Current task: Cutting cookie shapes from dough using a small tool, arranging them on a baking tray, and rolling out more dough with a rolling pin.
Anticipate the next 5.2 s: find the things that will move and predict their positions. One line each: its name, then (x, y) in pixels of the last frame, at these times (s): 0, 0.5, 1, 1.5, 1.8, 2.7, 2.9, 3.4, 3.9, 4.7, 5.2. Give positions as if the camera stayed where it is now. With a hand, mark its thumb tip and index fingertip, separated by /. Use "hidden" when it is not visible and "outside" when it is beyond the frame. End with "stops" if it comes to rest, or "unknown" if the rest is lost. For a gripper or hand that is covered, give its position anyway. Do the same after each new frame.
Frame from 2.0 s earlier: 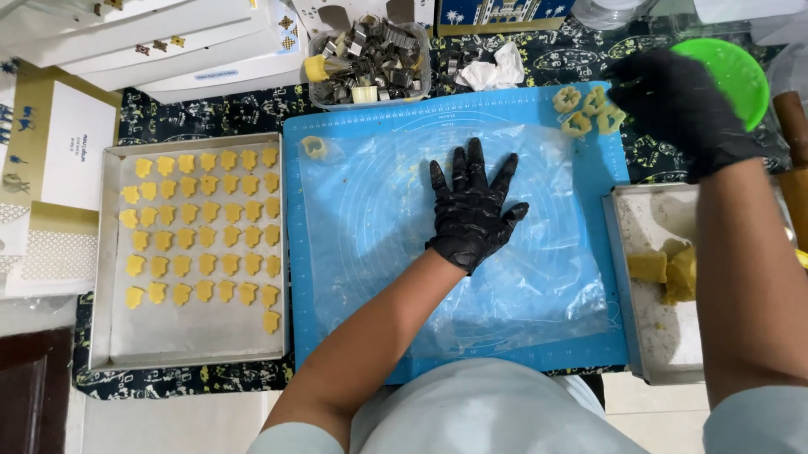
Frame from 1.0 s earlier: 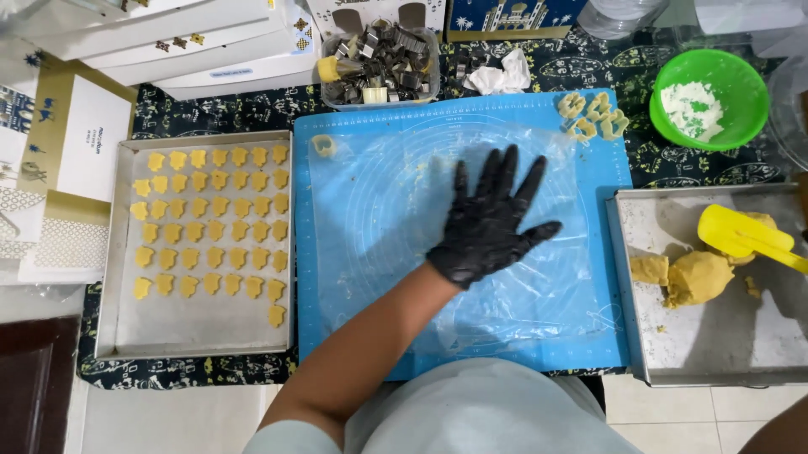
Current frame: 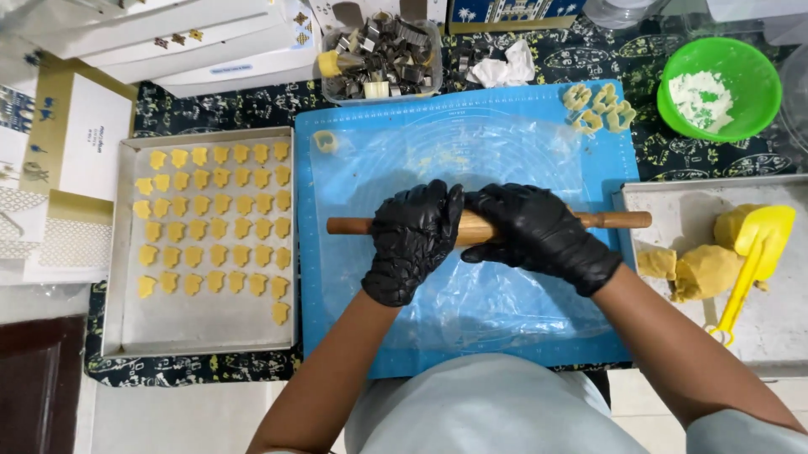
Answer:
wooden rolling pin: (487, 224) (487, 227) (481, 232) (477, 219) (473, 208) (473, 182) (472, 177) (473, 195) (473, 214) (477, 232) (480, 250)
flattened piece of yellow dough: (478, 226) (475, 219) (475, 220) (475, 220) (474, 217) (473, 211) stops
left hand: (462, 197)/(440, 195) (424, 208)/(399, 203) (414, 223)/(405, 199) (403, 193)/(383, 173) (397, 172)/(370, 159) (377, 136)/(359, 130) (377, 129)/(364, 128) (389, 153)/(375, 150) (396, 184)/(380, 186) (401, 225)/(382, 219) (400, 254)/(387, 241)
right hand: (469, 259)/(471, 206) (533, 215)/(534, 199) (540, 213)/(548, 213) (522, 193)/(528, 176) (518, 171)/(524, 144) (526, 117)/(538, 104) (529, 104)/(539, 94) (522, 158)/(531, 142) (529, 204)/(530, 178) (537, 234)/(530, 196) (538, 258)/(533, 229)

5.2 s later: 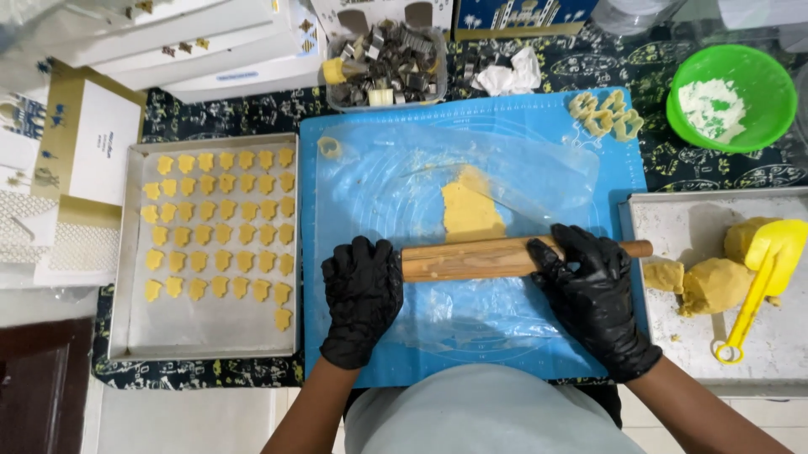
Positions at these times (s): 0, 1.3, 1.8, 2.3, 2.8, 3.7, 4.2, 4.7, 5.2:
wooden rolling pin: (480, 260) (481, 264) (481, 253) (479, 232) (479, 216) (478, 232) (476, 219) (484, 228) (485, 220)
left hand: (400, 262)/(386, 248) (469, 227)/(453, 226) (462, 206)/(444, 202) (465, 170)/(444, 151) (465, 135)/(443, 129) (462, 176)/(444, 164) (458, 156)/(444, 162) (467, 204)/(449, 202) (456, 184)/(449, 196)
right hand: (538, 269)/(534, 240) (497, 243)/(507, 233) (494, 230)/(498, 202) (500, 188)/(498, 157) (492, 146)/(503, 132) (484, 185)/(495, 171) (489, 160)/(501, 148) (490, 209)/(503, 206) (495, 190)/(509, 188)

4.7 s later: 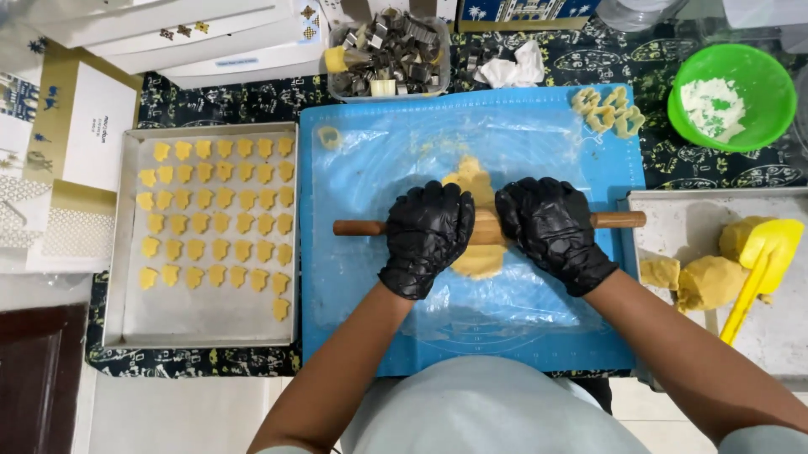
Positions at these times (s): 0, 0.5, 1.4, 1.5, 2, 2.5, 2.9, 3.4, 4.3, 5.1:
wooden rolling pin: (487, 226) (488, 218) (487, 213) (486, 215) (486, 233) (486, 256) (488, 266) (485, 233) (486, 197) (481, 180)
left hand: (472, 201)/(453, 199) (461, 182)/(453, 194) (464, 174)/(445, 162) (463, 186)/(446, 174) (465, 224)/(453, 215) (467, 266)/(456, 231) (464, 283)/(456, 251) (465, 214)/(451, 197) (446, 134)/(432, 125) (445, 124)/(433, 138)
right hand: (493, 207)/(506, 204) (499, 188)/(512, 187) (490, 179)/(506, 178) (492, 189)/(507, 189) (498, 228)/(509, 220) (496, 275)/(501, 234) (493, 286)/(504, 248) (491, 222)/(507, 209) (486, 162)/(502, 156) (473, 137)/(485, 138)

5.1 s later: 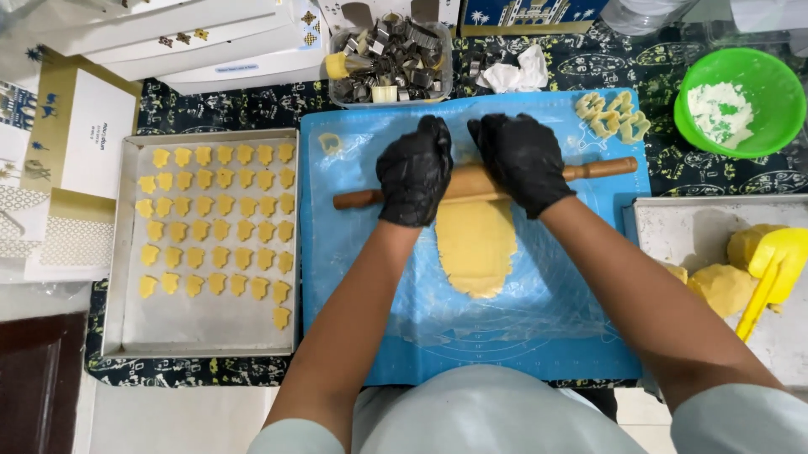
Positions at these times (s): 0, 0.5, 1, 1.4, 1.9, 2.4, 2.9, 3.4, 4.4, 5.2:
wooden rolling pin: (482, 183) (479, 173) (483, 183) (482, 179) (487, 225) (486, 233) (486, 252) (486, 269) (490, 296) (492, 318)
left hand: (445, 127)/(433, 141) (452, 117)/(439, 124) (452, 140)/(443, 147) (451, 129)/(443, 135) (463, 221)/(453, 205) (465, 200)/(447, 207) (464, 229)/(450, 223) (463, 251)/(451, 234) (464, 299)/(453, 272) (469, 323)/(460, 300)
right hand: (474, 140)/(486, 140) (470, 109)/(485, 113) (469, 148)/(481, 139) (471, 133)/(485, 130) (481, 223)/(487, 204) (486, 208)/(496, 207) (478, 238)/(492, 228) (488, 249)/(500, 243) (491, 271)/(504, 265) (490, 323)/(507, 301)

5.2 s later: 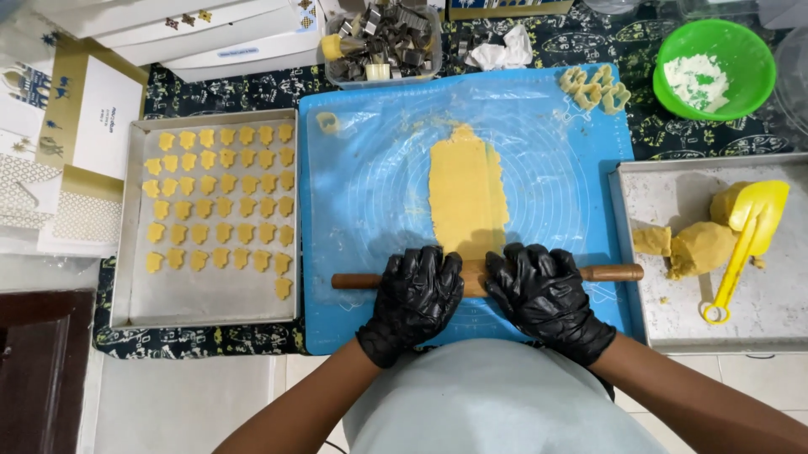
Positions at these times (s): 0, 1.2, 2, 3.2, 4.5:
wooden rolling pin: (485, 277) (475, 219) (474, 178) (472, 168) (468, 178)
left hand: (462, 279)/(452, 259) (461, 191)/(439, 178) (458, 155)/(441, 122) (463, 145)/(455, 117) (450, 168)/(448, 123)
right hand: (483, 284)/(499, 264) (464, 186)/(471, 156) (462, 152)/(458, 114) (461, 141)/(460, 103) (458, 183)/(458, 118)

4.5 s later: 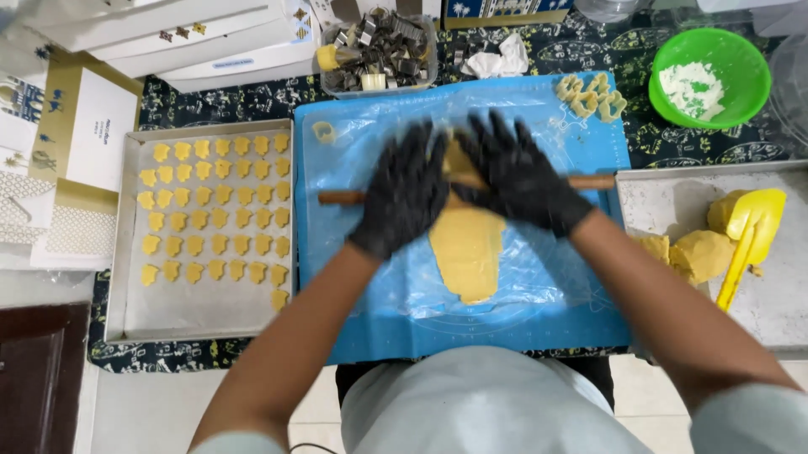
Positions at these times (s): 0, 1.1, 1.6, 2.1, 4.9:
wooden rolling pin: (466, 190) hidden hidden outside outside
clear plastic sheet: (452, 212) (452, 212) (452, 212) (446, 205) (521, 119)
left hand: (447, 180)/(445, 136) (356, 208)/(342, 163) (405, 248)/(391, 215) (413, 324)/(401, 284) (347, 155)/(385, 146)

